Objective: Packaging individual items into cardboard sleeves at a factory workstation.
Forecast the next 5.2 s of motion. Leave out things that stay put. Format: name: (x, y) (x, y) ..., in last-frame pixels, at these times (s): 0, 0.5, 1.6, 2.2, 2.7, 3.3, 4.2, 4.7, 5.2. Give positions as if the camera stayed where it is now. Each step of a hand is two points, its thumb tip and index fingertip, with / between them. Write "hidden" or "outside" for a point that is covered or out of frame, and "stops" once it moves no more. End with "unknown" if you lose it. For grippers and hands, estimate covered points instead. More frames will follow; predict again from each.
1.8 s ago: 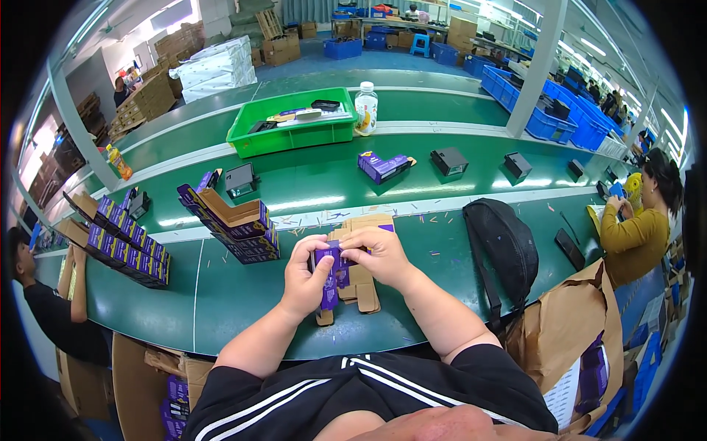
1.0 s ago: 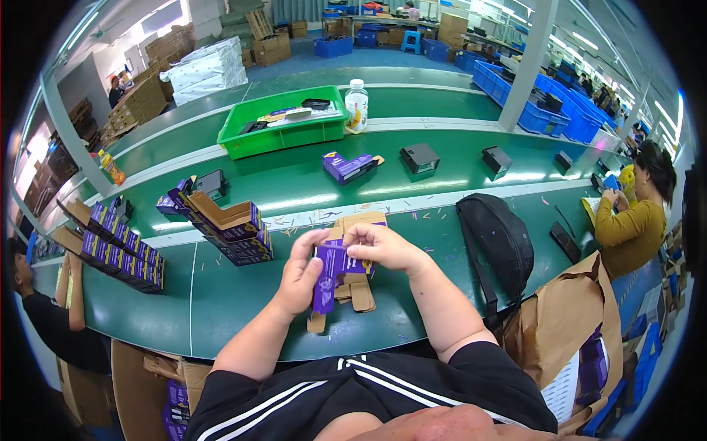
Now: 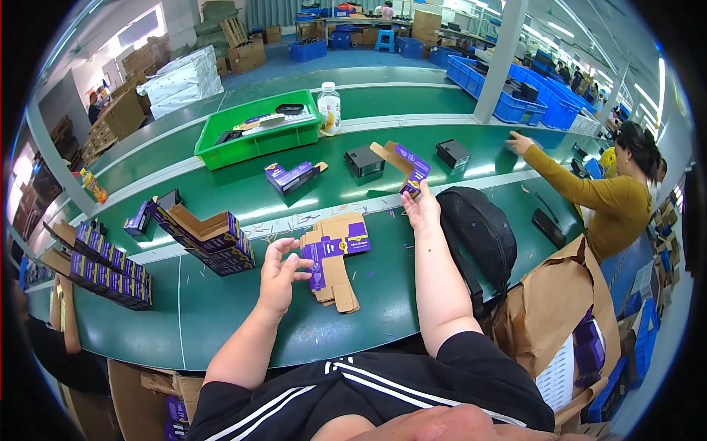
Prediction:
purple cardboard sleeve: (410, 168) (246, 197) stops
purple cardboard sleeve: (334, 250) (334, 250) (281, 259) (295, 267) (260, 275) (216, 284) (302, 215) (228, 196) (228, 196)
left hand: (295, 257)/(293, 240) (288, 261)/(285, 243) (277, 266)/(258, 235) (291, 275)/(265, 233) (266, 271)/(261, 243) (253, 278)/(249, 257) (267, 261)/(254, 233) (274, 262)/(266, 239) (277, 265)/(269, 243)
right hand: (427, 180)/(417, 184) (367, 194)/(369, 186) (300, 252)/(300, 245) (317, 241)/(307, 236) (293, 260)/(286, 256) (272, 263)/(264, 252) (355, 206)/(350, 198) (350, 208)/(353, 195) (324, 259)/(327, 245)

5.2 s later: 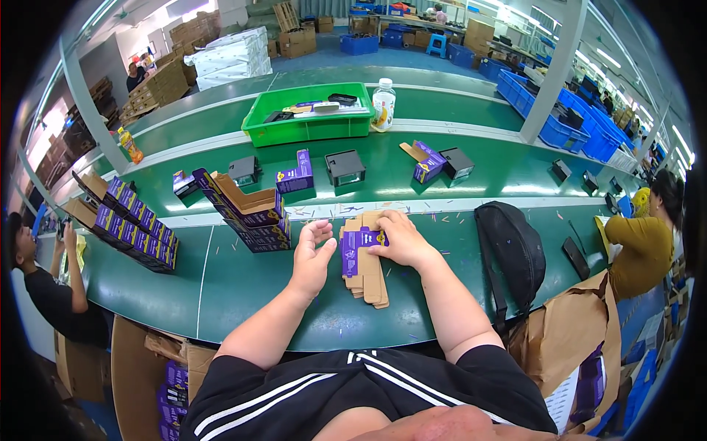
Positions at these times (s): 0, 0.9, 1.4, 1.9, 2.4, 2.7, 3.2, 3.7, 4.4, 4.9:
purple cardboard sleeve: (365, 241) (344, 242) (358, 250) (351, 253) (346, 257) (346, 257) (359, 248) (465, 167) (498, 187) (455, 171)
left hand: (332, 244)/(327, 222) (337, 247)/(325, 217) (345, 250)/(331, 215) (340, 249)/(336, 221) (343, 250)/(343, 233) (342, 251)/(340, 232) (351, 255)/(353, 236) (335, 234)/(332, 213) (346, 242)/(341, 219) (327, 250)/(323, 227)
right hand: (374, 246)/(380, 233) (361, 242)/(359, 234) (376, 229)/(368, 225) (373, 241)/(360, 232) (362, 250)/(357, 236) (364, 243)/(362, 237) (374, 243)/(372, 236) (477, 186)/(468, 186) (436, 192)/(447, 177) (465, 191)/(466, 185)

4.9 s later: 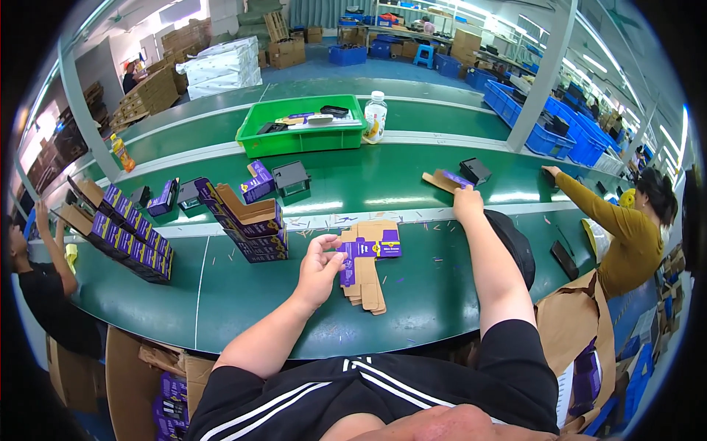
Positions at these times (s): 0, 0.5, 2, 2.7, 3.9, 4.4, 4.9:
purple cardboard sleeve: (452, 182) (292, 212) stops
purple cardboard sleeve: (366, 250) (353, 256) (324, 259) (326, 268) (308, 272) (320, 273) (432, 187)
left hand: (341, 257)/(336, 236) (311, 262)/(308, 246) (302, 270)/(287, 241) (308, 275)/(297, 250) (306, 279)/(305, 259) (317, 278)/(316, 253) (314, 246)/(312, 232)
right hand: (460, 200)/(461, 195) (355, 245)/(357, 229) (331, 254)/(335, 244) (338, 254)/(329, 248) (322, 270)/(318, 259) (338, 260)/(336, 247) (440, 207)/(436, 207)

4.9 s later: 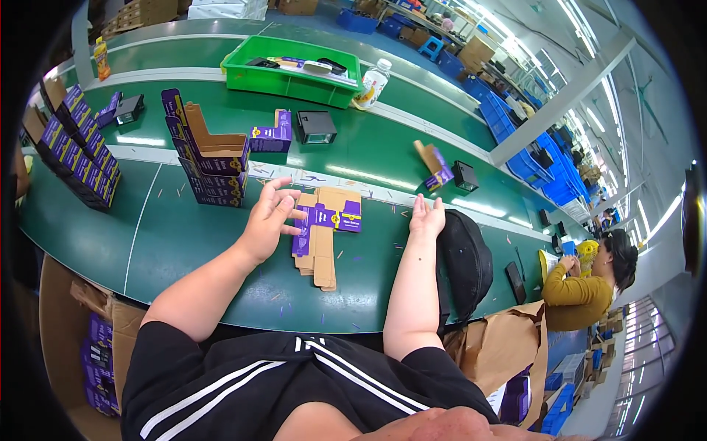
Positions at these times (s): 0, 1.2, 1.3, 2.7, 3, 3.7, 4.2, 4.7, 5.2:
purple cardboard sleeve: (436, 168) (151, 130) stops
purple cardboard sleeve: (324, 220) (313, 208) (311, 209) (299, 223) (297, 223) (305, 215) (305, 213) (309, 208) (309, 214)
left hand: (290, 195)/(290, 177) (308, 211)/(301, 177) (307, 211)/(300, 177) (292, 223)/(296, 200) (291, 225)/(294, 202) (292, 231)/(295, 207) unknown
right hand: (435, 191)/(429, 190) (332, 208)/(336, 197) (333, 207)/(336, 196) (313, 222)/(311, 209) (311, 220)/(312, 212) (314, 224)/(316, 220) (315, 223)/(316, 221) (313, 225)/(311, 222) (319, 224)/(321, 216)

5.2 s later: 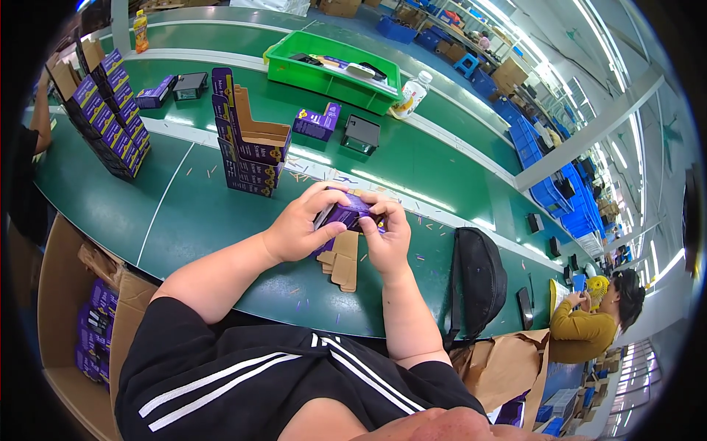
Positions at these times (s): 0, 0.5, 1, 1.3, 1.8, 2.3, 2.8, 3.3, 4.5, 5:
purple cardboard sleeve: (347, 212) (329, 204) (345, 107) (252, 98) (245, 118) stops
purple cardboard sleeve: hidden hidden (312, 241) (312, 241) (312, 241) (325, 234) (326, 225) (339, 218) (339, 227) (336, 232)
left hand: (343, 234)/(350, 209) (320, 194)/(329, 188) (170, 129)/(161, 104) (149, 130)/(175, 111) (147, 145)/(174, 123) (161, 160)/(168, 121) (328, 226)/(336, 203) (332, 214)/(328, 174) (331, 227)/(339, 187) (330, 222)/(334, 201)
right hand: (364, 221)/(369, 213) (365, 212)/(373, 196) (287, 155)/(317, 121) (209, 147)/(228, 109) (205, 166)/(212, 116) (333, 237)/(344, 213) (344, 227)/(353, 206) (364, 217)/(364, 202) (366, 226)/(359, 210) (361, 234)/(355, 211)

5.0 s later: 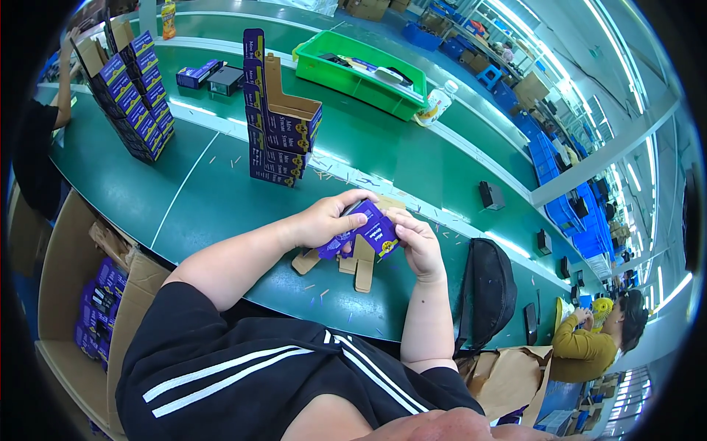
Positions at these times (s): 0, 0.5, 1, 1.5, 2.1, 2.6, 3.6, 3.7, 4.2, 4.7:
purple cardboard sleeve: (367, 228) (367, 213) (371, 212) (370, 215) (371, 208) (376, 216) (394, 134) stops
purple cardboard sleeve: hidden hidden hidden hidden hidden (369, 255) (365, 219) (362, 222) (372, 215) (375, 226)
left hand: (364, 218)/(368, 198) (359, 202)/(363, 187) (362, 210)/(367, 187) (363, 212)/(367, 191) (365, 221)/(372, 201) (369, 217)/(375, 193) (364, 210)/(362, 181) (370, 219)/(374, 189) (365, 213)/(361, 171) (369, 225)/(376, 180)
right hand: (390, 232)/(386, 210) (375, 233)/(397, 202) (382, 232)/(412, 207) (381, 228)/(392, 207) (384, 220)/(388, 215) (396, 214)/(404, 204) (375, 226)/(387, 205) (375, 224)/(388, 204) (395, 216)/(396, 202) (402, 217)/(398, 210)

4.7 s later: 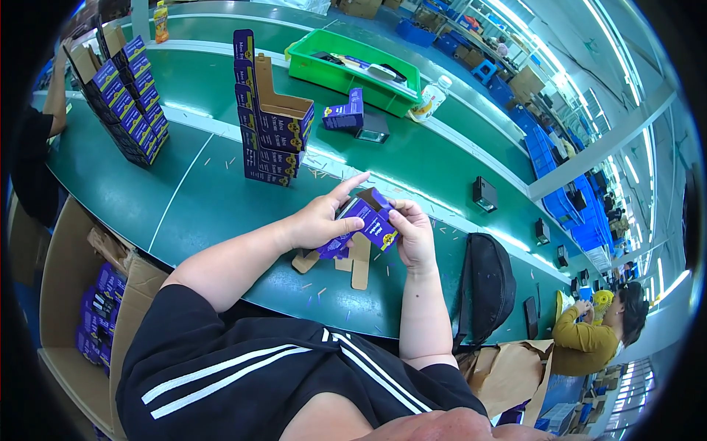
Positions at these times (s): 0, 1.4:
purple cardboard sleeve: (365, 224) (381, 210)
left hand: (358, 222)/(365, 177) (376, 213)/(385, 191)

